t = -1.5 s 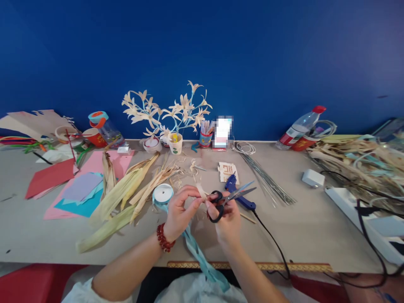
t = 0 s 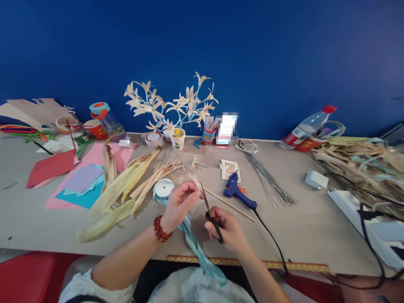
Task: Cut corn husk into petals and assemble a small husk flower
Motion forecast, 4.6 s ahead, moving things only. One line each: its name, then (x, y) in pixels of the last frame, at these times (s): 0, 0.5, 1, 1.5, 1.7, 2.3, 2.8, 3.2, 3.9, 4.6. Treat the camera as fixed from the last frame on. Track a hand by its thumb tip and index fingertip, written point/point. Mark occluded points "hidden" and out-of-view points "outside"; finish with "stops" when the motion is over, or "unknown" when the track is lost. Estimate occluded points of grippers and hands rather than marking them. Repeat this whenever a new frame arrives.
small corn husk petal piece: (198, 185) (199, 188) (203, 183) (204, 181) (205, 180) (205, 182) (205, 185) (207, 189) (204, 185) (203, 181)
left hand: (199, 191)/(198, 195) (199, 193)/(201, 197) (200, 196)/(199, 182) (200, 195)/(196, 177) (200, 195)/(195, 176) (203, 194)/(201, 191) (203, 195)/(201, 197) stops

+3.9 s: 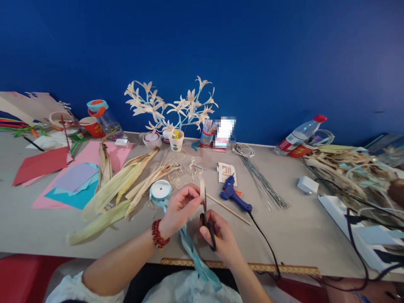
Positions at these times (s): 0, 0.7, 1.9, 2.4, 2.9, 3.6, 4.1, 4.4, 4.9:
black-handled scissors: (206, 218) (206, 216) (209, 216) (210, 216) (211, 215) (220, 209) (220, 183) (225, 184) (205, 195)
small corn husk petal piece: (203, 187) (202, 184) (203, 186) (203, 187) (204, 189) (201, 197) (206, 198) (201, 193) (191, 184)
left hand: (201, 198)/(199, 202) (201, 198)/(198, 202) (201, 198)/(197, 202) (201, 198)/(197, 201) (202, 198)/(198, 201) (202, 199)/(196, 202) (204, 200)/(200, 200) (200, 194)/(199, 191) (193, 186)/(191, 189)
right hand: (201, 227)/(205, 228) (200, 226)/(208, 228) (202, 226)/(213, 229) (203, 226)/(215, 229) (204, 226)/(217, 229) (215, 218)/(223, 220) (206, 197)/(212, 188) (207, 195)/(213, 189) (201, 204)/(208, 204)

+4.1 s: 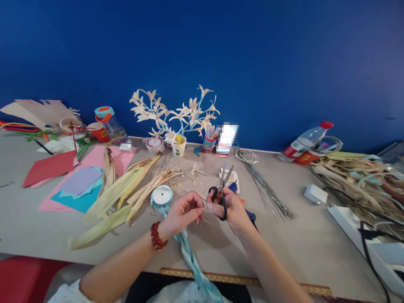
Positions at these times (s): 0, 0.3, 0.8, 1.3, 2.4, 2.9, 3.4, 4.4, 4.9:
black-handled scissors: (222, 190) (227, 192) (206, 203) (202, 207) (203, 207) (204, 207) (204, 204) (224, 192) (207, 197)
small corn husk petal piece: (207, 206) (201, 200) (192, 191) (190, 191) (191, 192) (189, 188) (189, 188) (203, 198) (194, 191)
left hand: (205, 208)/(201, 208) (201, 201)/(199, 198) (193, 193)/(192, 196) (192, 194)/(189, 197) (193, 195)/(189, 199) (190, 191)/(189, 193) (190, 190)/(188, 193) (199, 197)/(198, 195) (197, 194)/(195, 197)
right hand: (206, 205)/(213, 196) (208, 203)/(214, 197) (202, 212)/(209, 212) (200, 220)/(208, 217) (201, 220)/(211, 219) (201, 221)/(211, 217) (201, 219)/(211, 215) (207, 203)/(214, 196) (201, 209)/(208, 206)

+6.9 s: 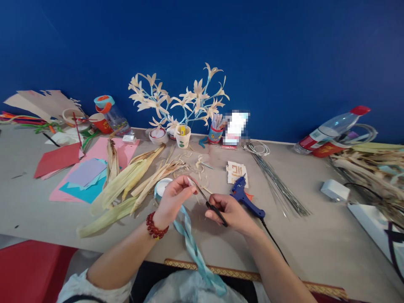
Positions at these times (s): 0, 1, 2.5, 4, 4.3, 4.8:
black-handled scissors: (208, 203) (216, 195) (212, 219) stops
small corn husk petal piece: (192, 183) (196, 187) (208, 198) (202, 192) (209, 196) (206, 193)
left hand: (196, 187)/(192, 189) (197, 187)/(194, 192) (206, 198)/(206, 201) (199, 193)/(201, 197) (205, 198)/(206, 201) (201, 195)/(202, 199)
right hand: (204, 214)/(218, 212) (208, 206)/(223, 207) (213, 200)/(214, 202) (215, 198)/(217, 202) (213, 199)/(214, 203) (216, 197)/(218, 202)

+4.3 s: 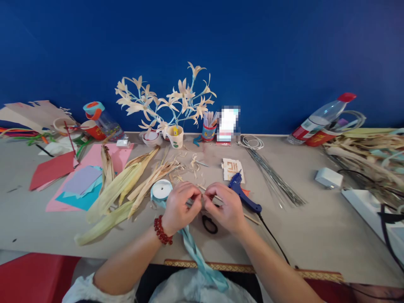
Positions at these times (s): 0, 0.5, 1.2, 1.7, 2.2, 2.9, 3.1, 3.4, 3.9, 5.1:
small corn husk petal piece: (202, 194) (199, 191) (197, 193) (197, 193) (196, 192) (200, 192) (195, 188) (194, 182) hidden hidden
left hand: (198, 196)/(200, 200) (195, 194)/(196, 198) (195, 196)/(197, 199) (195, 196)/(197, 200) (195, 194)/(195, 199) (196, 195)/(196, 199) (192, 191)/(193, 195) (192, 183)/(194, 185) (201, 166)/(205, 165) (195, 189)/(198, 191)
right hand: (206, 197)/(207, 200) (209, 195)/(211, 199) (215, 190)/(213, 193) (212, 191)/(210, 193) (213, 191)/(211, 192) (205, 195)/(204, 195) (219, 185)/(218, 187) (208, 204)/(206, 207) (198, 212)/(198, 214) (207, 191)/(202, 185)

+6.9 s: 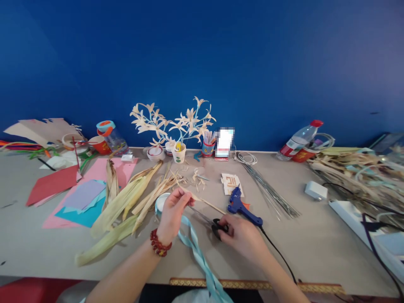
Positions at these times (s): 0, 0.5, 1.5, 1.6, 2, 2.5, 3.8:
black-handled scissors: (213, 224) (209, 233) (210, 223) (211, 221) (222, 202) (221, 198) (213, 226)
narrow corn husk strip: (193, 196) (188, 192) (191, 194) (192, 195) (209, 214) (209, 210) (203, 202)
left hand: (191, 193)/(189, 198) (182, 192)/(183, 196) (194, 196)/(193, 202) (195, 197)/(194, 202) (210, 213)/(203, 216) (209, 212)/(206, 215) (205, 208)/(201, 211)
right hand: (221, 231)/(220, 228) (209, 242)/(214, 240) (207, 232)/(216, 236) (209, 229)/(219, 235) (211, 214)/(220, 208) (209, 208)/(220, 204) (209, 235)/(218, 235)

